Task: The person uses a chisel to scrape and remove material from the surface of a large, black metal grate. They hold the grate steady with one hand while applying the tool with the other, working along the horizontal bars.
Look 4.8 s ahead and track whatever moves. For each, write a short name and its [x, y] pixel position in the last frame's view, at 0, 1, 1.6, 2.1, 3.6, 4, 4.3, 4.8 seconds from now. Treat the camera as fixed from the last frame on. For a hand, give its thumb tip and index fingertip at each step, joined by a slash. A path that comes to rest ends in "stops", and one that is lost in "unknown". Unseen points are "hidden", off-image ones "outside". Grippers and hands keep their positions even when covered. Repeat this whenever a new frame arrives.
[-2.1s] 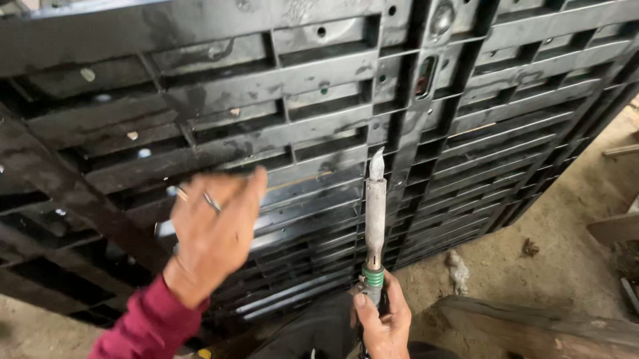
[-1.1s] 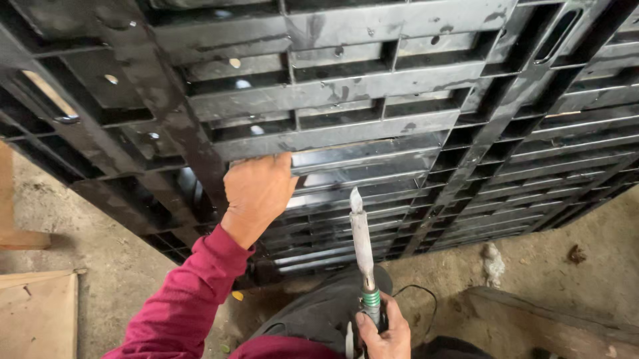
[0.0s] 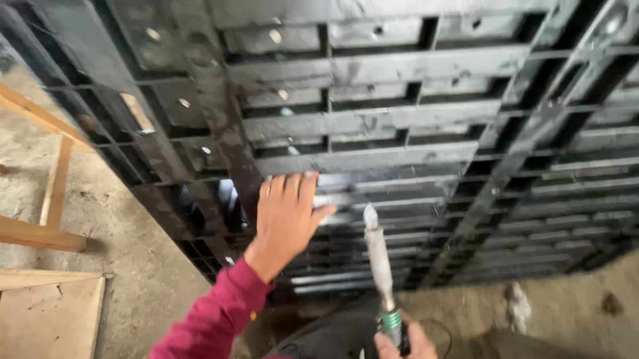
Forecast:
soldering iron with green and black handle and chisel-like tip: [387, 299] [466, 358] [476, 329] [482, 324] hidden hidden outside outside
left hand: [335, 209]/[313, 178] [375, 206]/[356, 162] [393, 198]/[382, 170] [308, 272]/[312, 253] [626, 266]/outside outside outside outside
right hand: [383, 334]/[395, 311] outside outside/[452, 348] outside/[465, 334] unknown

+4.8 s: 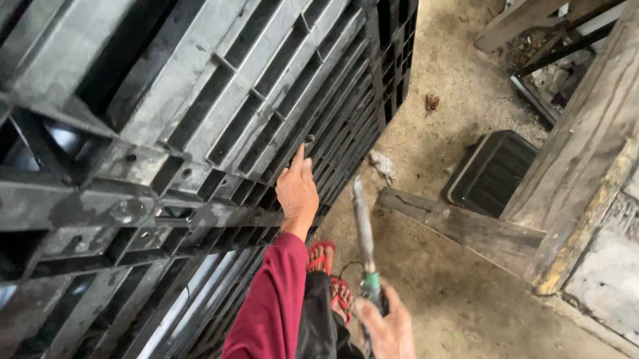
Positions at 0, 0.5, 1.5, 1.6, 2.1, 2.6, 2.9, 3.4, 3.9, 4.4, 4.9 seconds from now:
soldering iron with green and black handle and chisel-like tip: [369, 266] [394, 220] [375, 214] [364, 208] [334, 179] [323, 169] [317, 166] [302, 155] [297, 151] [297, 161] [315, 162]
left hand: [308, 159]/[300, 143] [305, 136]/[303, 135] [313, 206]/[306, 203] [294, 211]/[287, 206] [283, 229]/[279, 223] [326, 256]/[324, 260] [312, 246]/[271, 233] [175, 138]/[143, 104] [145, 98]/[101, 22] [151, 108]/[87, 28] [151, 108]/[95, 38]
right hand: [359, 302]/[369, 281] [385, 257]/[394, 236] [385, 239]/[371, 242] [385, 251]/[367, 232] [366, 226]/[350, 198] [356, 198]/[342, 170] [349, 192]/[336, 163] [342, 183]/[322, 141] [331, 182]/[313, 135] [330, 190]/[313, 142] [349, 188]/[333, 158]

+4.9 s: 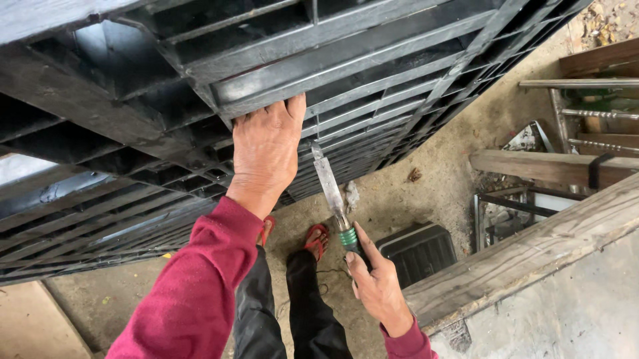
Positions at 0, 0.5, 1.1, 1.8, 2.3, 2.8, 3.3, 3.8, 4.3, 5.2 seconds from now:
left hand: [284, 129]/[293, 80] [284, 129]/[294, 78] [291, 129]/[303, 79] [289, 130]/[301, 78] [295, 218]/[284, 196] [294, 172]/[301, 139] [304, 139]/[284, 101] [321, 133]/[295, 85] [322, 133]/[293, 95] [323, 132]/[294, 96]
right hand: [351, 256]/[354, 226] [349, 251]/[357, 213] [338, 264]/[352, 229] [341, 258]/[354, 223] [342, 259]/[353, 219] [345, 263]/[356, 223] [342, 260]/[355, 220] [349, 265]/[357, 232] [348, 263]/[356, 230] [337, 263]/[347, 227]

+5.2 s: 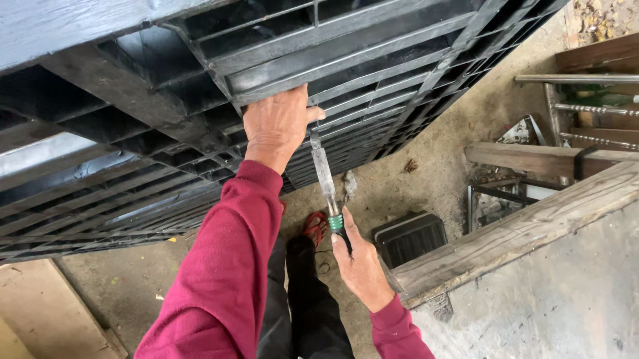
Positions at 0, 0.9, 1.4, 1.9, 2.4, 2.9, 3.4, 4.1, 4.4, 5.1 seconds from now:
soldering iron with green and black handle and chisel-like tip: [333, 208] [329, 205] [339, 209] [334, 192] [341, 183] [342, 168] stops
left hand: [326, 117]/[300, 84] [320, 168]/[326, 145] [327, 232]/[350, 232] [334, 212]/[348, 220] [343, 199]/[349, 209] [347, 182]/[363, 187] [343, 182]/[359, 182] [346, 180]/[362, 187] [342, 182]/[360, 190] [341, 184]/[357, 190]
right hand: [336, 239]/[346, 207] [324, 236]/[343, 206] [345, 248]/[340, 224] [353, 222]/[329, 236] [341, 221]/[358, 194] [352, 204]/[358, 174] [349, 205]/[359, 172] [349, 201]/[359, 182] [345, 202]/[352, 194] [346, 203]/[361, 180]

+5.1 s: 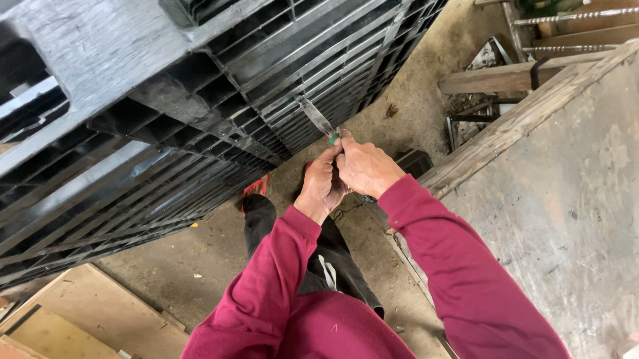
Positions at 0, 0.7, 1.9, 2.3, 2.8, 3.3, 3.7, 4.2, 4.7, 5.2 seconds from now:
soldering iron with green and black handle and chisel-like tip: [332, 134] [335, 139] [349, 138] [341, 130] [341, 125] [340, 128] [320, 150] [322, 157] [320, 164] [317, 168]
left hand: [336, 144]/[350, 146] [341, 154]/[348, 162] [353, 150]/[360, 157] [345, 140]/[358, 147] [343, 135]/[356, 138] [344, 138]/[355, 145] [323, 162]/[324, 171] [322, 174]/[322, 172] [321, 180]/[316, 182] [319, 185]/[304, 186]
right hand: [343, 156]/[351, 137] [345, 168]/[348, 142] [359, 166]/[365, 144] [353, 154]/[357, 129] [351, 151]/[361, 121] [348, 155]/[360, 130] [322, 178]/[334, 153] [318, 186]/[334, 161] [310, 187]/[329, 167] [308, 187]/[320, 170]

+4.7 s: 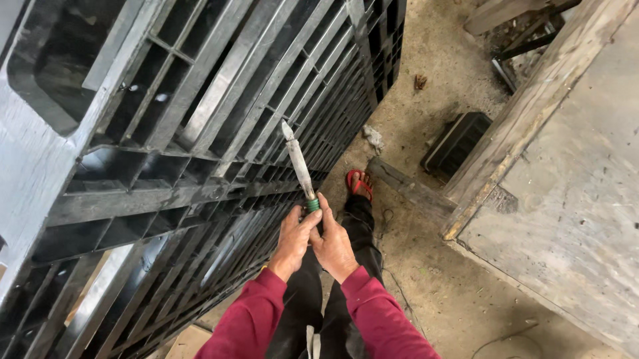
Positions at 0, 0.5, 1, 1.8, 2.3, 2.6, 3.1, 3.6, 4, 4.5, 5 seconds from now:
soldering iron with green and black handle and chisel-like tip: [310, 193] [311, 198] [342, 189] [370, 128] [374, 100] [375, 82] [381, 72] [392, 72] stops
left hand: [318, 212]/[316, 214] [322, 216]/[308, 222] [348, 214]/[343, 212] [317, 99]/[299, 85] [314, 82]/[293, 61] [313, 74]/[289, 45] [298, 52]/[269, 30] [292, 48]/[269, 35] [293, 52]/[267, 50] [292, 54]/[252, 63] [293, 58]/[252, 69]
right hand: [309, 226]/[321, 193] [309, 224]/[316, 198] [338, 224]/[346, 203] [385, 153]/[383, 131] [394, 122]/[388, 94] [398, 104]/[391, 76] [404, 94]/[395, 62] [417, 87]/[408, 66] [416, 89]/[407, 59] [420, 85]/[410, 60] [420, 85]/[409, 57]

